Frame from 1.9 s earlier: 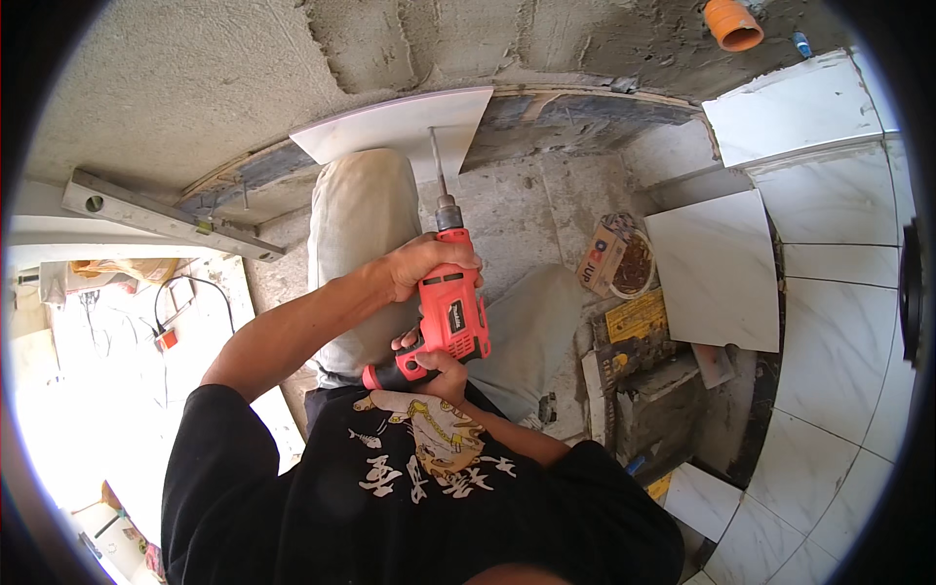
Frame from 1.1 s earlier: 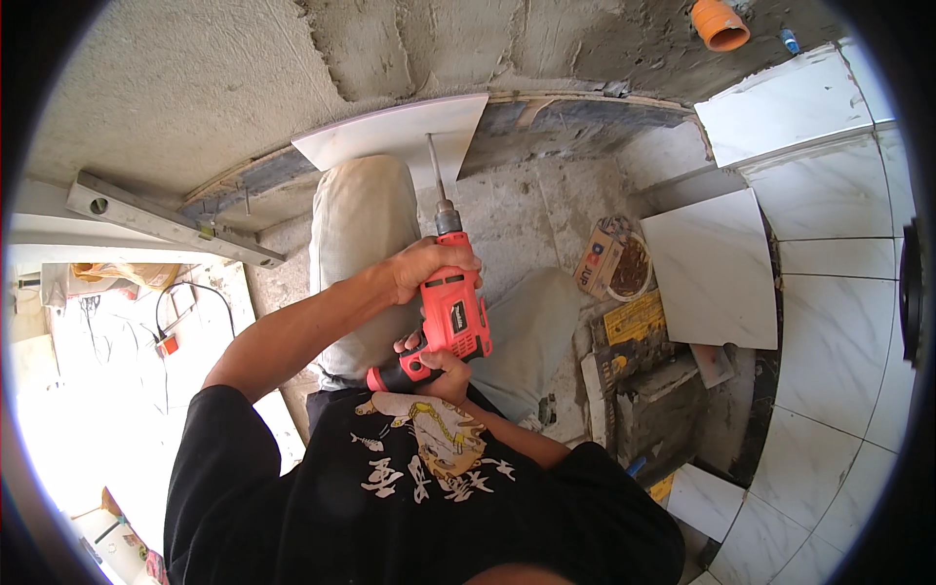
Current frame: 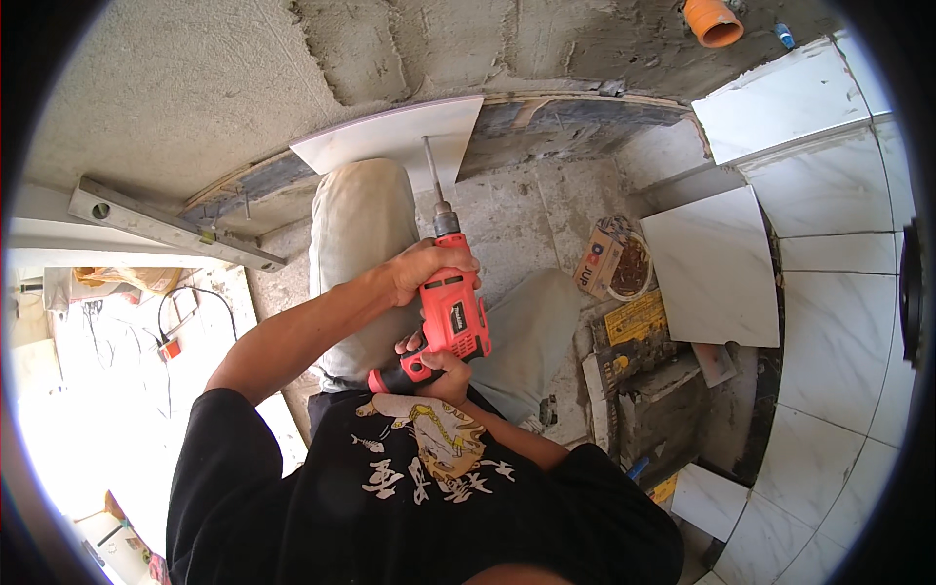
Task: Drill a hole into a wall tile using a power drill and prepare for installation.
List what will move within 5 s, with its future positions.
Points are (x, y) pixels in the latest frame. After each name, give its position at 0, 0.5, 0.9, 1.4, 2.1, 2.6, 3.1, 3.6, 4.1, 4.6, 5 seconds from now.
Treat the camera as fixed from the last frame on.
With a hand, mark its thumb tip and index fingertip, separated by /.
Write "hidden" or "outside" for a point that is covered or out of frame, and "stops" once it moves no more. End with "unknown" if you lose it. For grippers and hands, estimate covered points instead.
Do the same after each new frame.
right hand: (431, 358)/(421, 319) (429, 357)/(420, 322) (405, 363)/(419, 352) (416, 363)/(418, 332) (430, 357)/(421, 317) (430, 357)/(420, 317) (423, 361)/(419, 325) (423, 360)/(417, 343) (431, 357)/(420, 317) stops

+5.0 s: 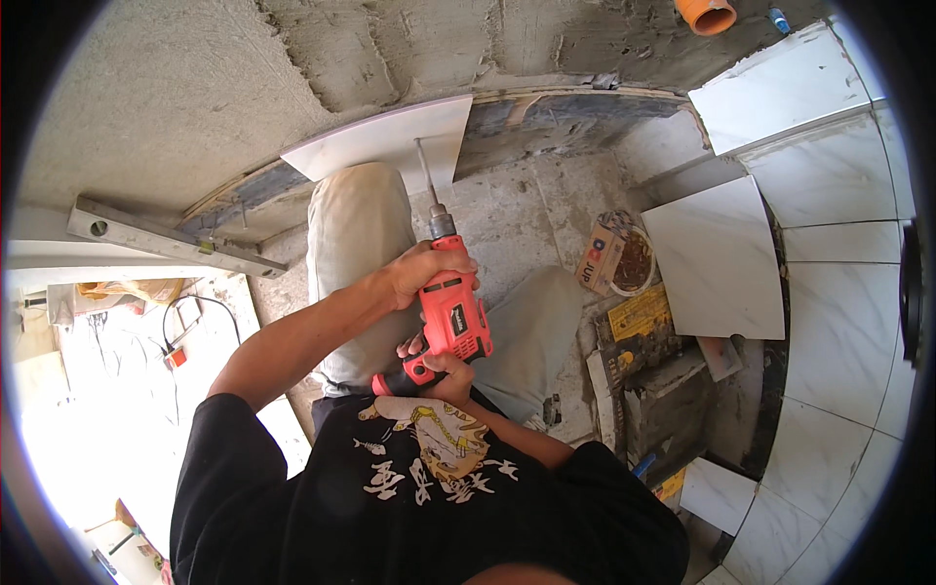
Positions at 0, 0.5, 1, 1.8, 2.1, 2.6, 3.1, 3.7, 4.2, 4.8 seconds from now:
right hand: (432, 360)/(421, 323) (429, 362)/(420, 323) (428, 362)/(420, 318) (429, 358)/(420, 313) (423, 363)/(419, 327) (423, 365)/(420, 344) (423, 366)/(419, 338) (421, 365)/(420, 341) (423, 361)/(419, 336) (423, 362)/(418, 348)

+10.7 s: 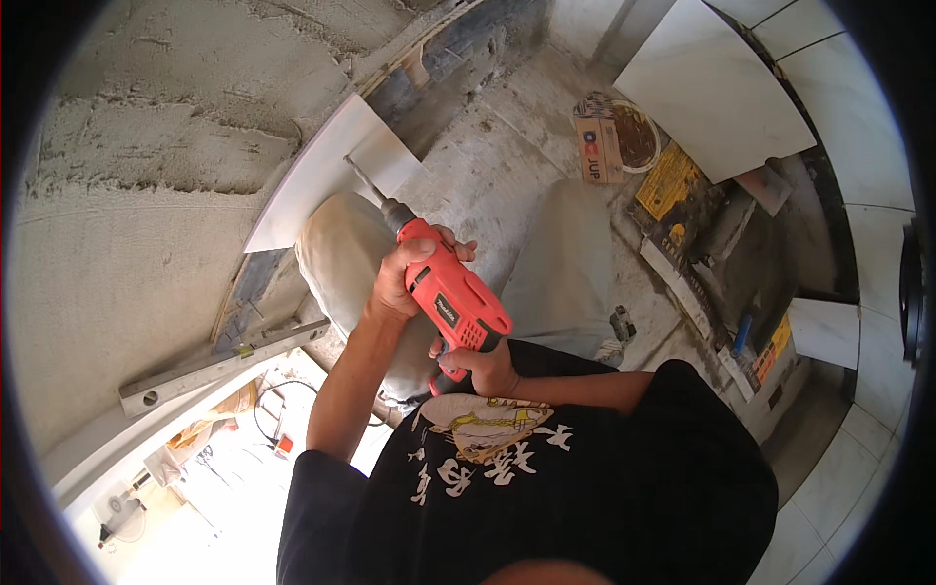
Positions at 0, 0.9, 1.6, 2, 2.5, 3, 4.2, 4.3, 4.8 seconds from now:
left hand: (425, 247)/(448, 239) (428, 248)/(452, 242) (423, 246)/(449, 241) (425, 246)/(448, 240) (426, 249)/(450, 243) (424, 248)/(450, 242) (443, 239)/(457, 238) stops

